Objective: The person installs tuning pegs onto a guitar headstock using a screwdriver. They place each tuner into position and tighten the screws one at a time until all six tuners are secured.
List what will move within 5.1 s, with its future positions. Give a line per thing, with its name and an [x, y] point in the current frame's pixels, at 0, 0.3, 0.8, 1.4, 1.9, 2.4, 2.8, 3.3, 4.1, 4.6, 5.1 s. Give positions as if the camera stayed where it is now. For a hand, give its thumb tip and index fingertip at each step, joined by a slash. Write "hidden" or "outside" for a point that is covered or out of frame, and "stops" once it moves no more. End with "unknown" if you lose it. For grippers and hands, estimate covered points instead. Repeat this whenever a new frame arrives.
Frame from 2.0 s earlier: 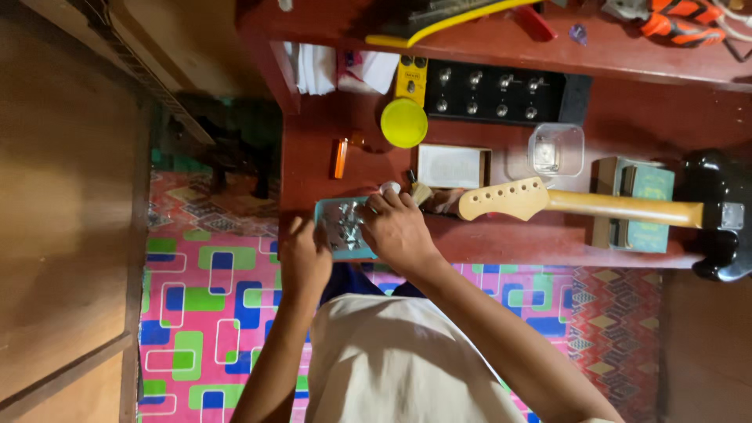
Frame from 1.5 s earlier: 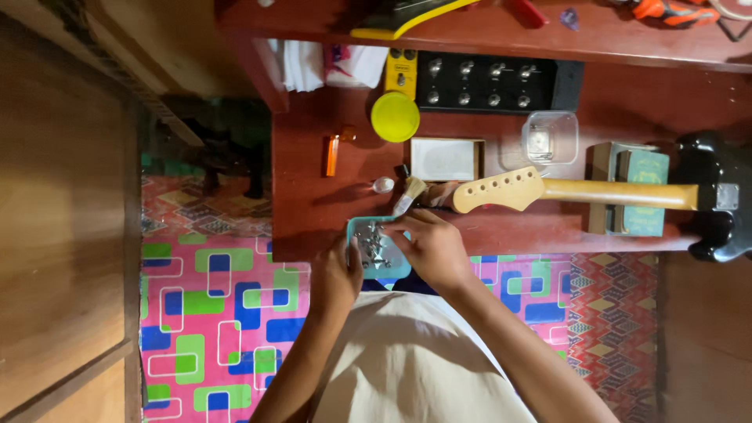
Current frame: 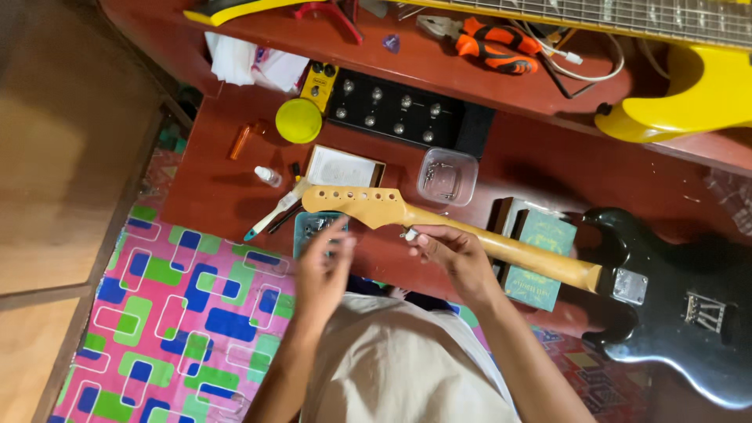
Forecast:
chrome tuning peg: [411, 236] [415, 233] [395, 188] stops
left hand: [352, 242]/[345, 219] [409, 241]/[411, 225] [382, 190]/[383, 175] [386, 195]/[387, 189] [385, 198]/[383, 191] [388, 200]/[384, 196] [393, 200]/[390, 195] [390, 203]/[387, 197] [394, 204]/[393, 197] [397, 185]/[398, 179] [393, 183]/[394, 181]
right hand: [419, 241]/[415, 230] [418, 235]/[418, 211] [401, 177]/[402, 173] [391, 184]/[393, 178] [388, 184]/[386, 182] [390, 190]/[389, 183] [390, 184]/[389, 178] [390, 185]/[389, 180] [447, 249]/[444, 243] [403, 219]/[409, 210] [396, 210]/[401, 207]

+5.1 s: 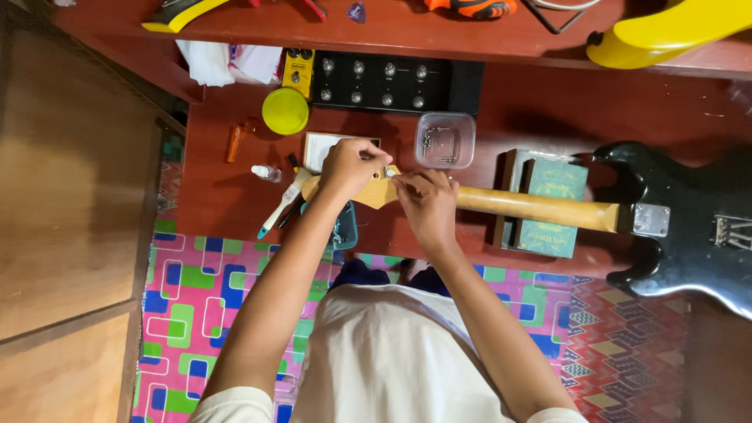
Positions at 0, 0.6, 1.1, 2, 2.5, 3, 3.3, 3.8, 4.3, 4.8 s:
left hand: [386, 159]/[387, 156] [388, 156]/[386, 152] [346, 178]/[348, 170] [333, 241]/[331, 240] [356, 259]/[352, 256] [388, 253]/[378, 228] [384, 241]/[372, 227] [384, 246]/[378, 247] [375, 170]/[378, 165] [373, 171]/[380, 168]
right hand: [394, 185]/[398, 182] [397, 186]/[401, 180] [416, 214]/[415, 201] [383, 245]/[378, 227] [396, 232]/[395, 222] [427, 150]/[430, 141] [427, 153]/[426, 151] [430, 147]/[431, 145] [405, 179]/[415, 162] [396, 174]/[405, 157]

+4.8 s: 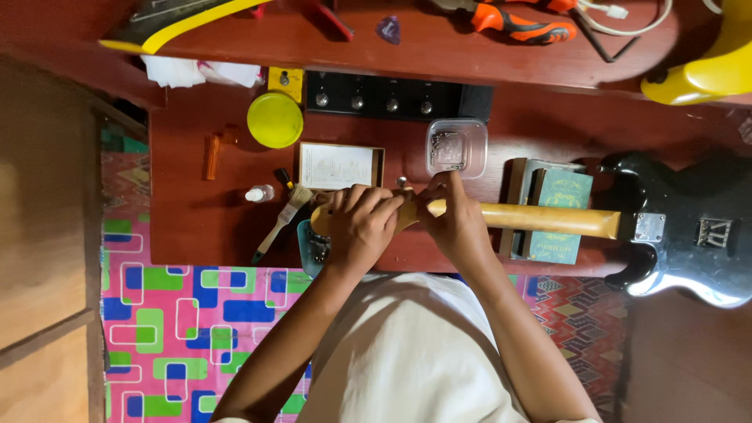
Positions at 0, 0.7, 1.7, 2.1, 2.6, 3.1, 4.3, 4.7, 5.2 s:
red-handled screwdriver: hidden hidden hidden hidden hidden hidden hidden [430, 309] [501, 207]
left hand: [393, 203]/[403, 201] [396, 203]/[399, 200] [405, 201]/[407, 195] [403, 223]/[404, 221] [439, 268]/[436, 272] [394, 295]/[391, 294] [306, 288]/[309, 283] [384, 229]/[385, 229] [406, 204]/[410, 202]
right hand: [419, 205]/[431, 189] [417, 202]/[416, 198] [426, 205]/[421, 196] [442, 218]/[434, 206] [443, 244]/[444, 238] [393, 268]/[389, 254] [377, 244]/[379, 240] [429, 321]/[426, 304] [510, 201]/[494, 199]

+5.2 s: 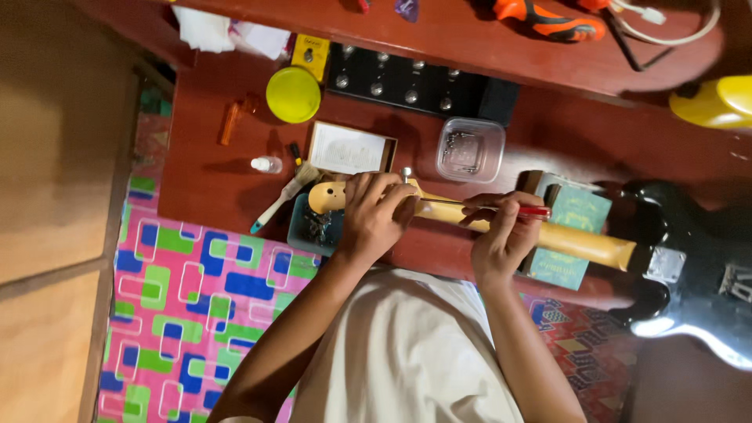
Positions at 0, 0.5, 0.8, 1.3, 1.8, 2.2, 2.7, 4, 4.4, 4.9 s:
red-handled screwdriver: [508, 209] [502, 195] [498, 196] [494, 195] [477, 198] [464, 199] [456, 197] [456, 190] [453, 194] [461, 195]
left hand: [411, 194]/[415, 191] [418, 191]/[418, 185] [417, 191]/[418, 176] [414, 192]/[412, 185] [417, 193]/[415, 185] [396, 192]/[413, 184] [477, 221]/[478, 187] [471, 204]/[471, 186] [469, 209]/[474, 188] [470, 212]/[473, 190]
right hand: [518, 204]/[502, 200] [505, 188]/[491, 187] [502, 188]/[489, 187] [500, 187]/[489, 185] [468, 190]/[466, 189] [449, 195]/[445, 195] [442, 199]/[447, 197] [451, 195]/[463, 187] [446, 191]/[465, 193] [455, 198]/[466, 198]

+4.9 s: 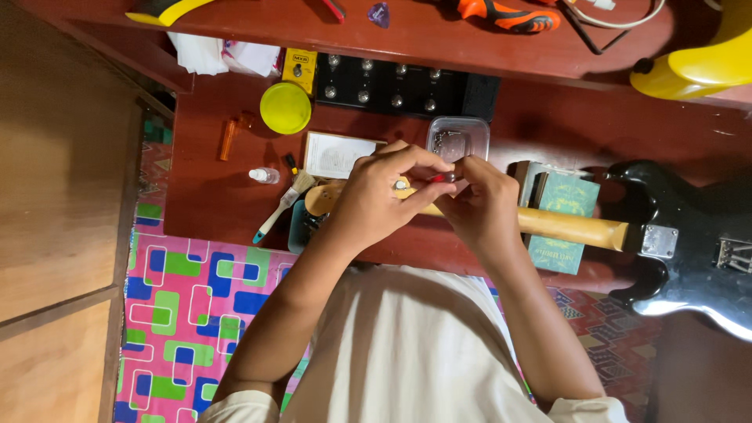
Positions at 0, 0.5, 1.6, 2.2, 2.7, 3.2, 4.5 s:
red-handled screwdriver: [443, 179] [450, 195] [442, 187] [442, 184] [448, 183] [442, 186] [436, 177]
left hand: [450, 190]/[450, 169] [392, 192]/[401, 185] [394, 192]/[404, 189] [399, 182]/[420, 169] [386, 197]/[394, 189] [383, 186]/[394, 177] [445, 186]/[449, 167]
right hand: [441, 185]/[451, 184] [438, 194]/[436, 186] [441, 192]/[479, 210] [447, 183]/[467, 194] [452, 179]/[450, 182] [440, 191]/[442, 168] [429, 178]/[460, 176]

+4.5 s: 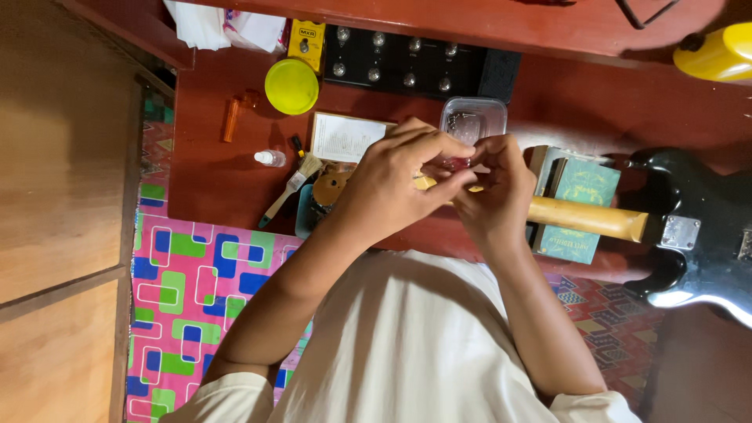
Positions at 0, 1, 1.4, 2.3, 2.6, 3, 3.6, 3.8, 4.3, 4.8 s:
red-handled screwdriver: [456, 163] [456, 162] [448, 163] [446, 156] [445, 147] [449, 146] [451, 152] [445, 147] [422, 144] [412, 141]
left hand: [467, 175]/[473, 154] [473, 174]/[475, 145] [459, 173]/[452, 151] [472, 164]/[440, 148] [460, 156]/[430, 143] [463, 158]/[444, 143] [472, 171]/[455, 139] [458, 158]/[458, 137] [449, 156]/[415, 142] [439, 150]/[407, 134]
right hand: [446, 164]/[480, 163] [454, 168]/[462, 160] [441, 172]/[453, 158] [440, 164]/[452, 153] [445, 161]/[468, 137] [442, 166]/[465, 148] [449, 166]/[453, 146] [441, 166]/[466, 136] [421, 192]/[432, 181] [422, 186]/[422, 181]

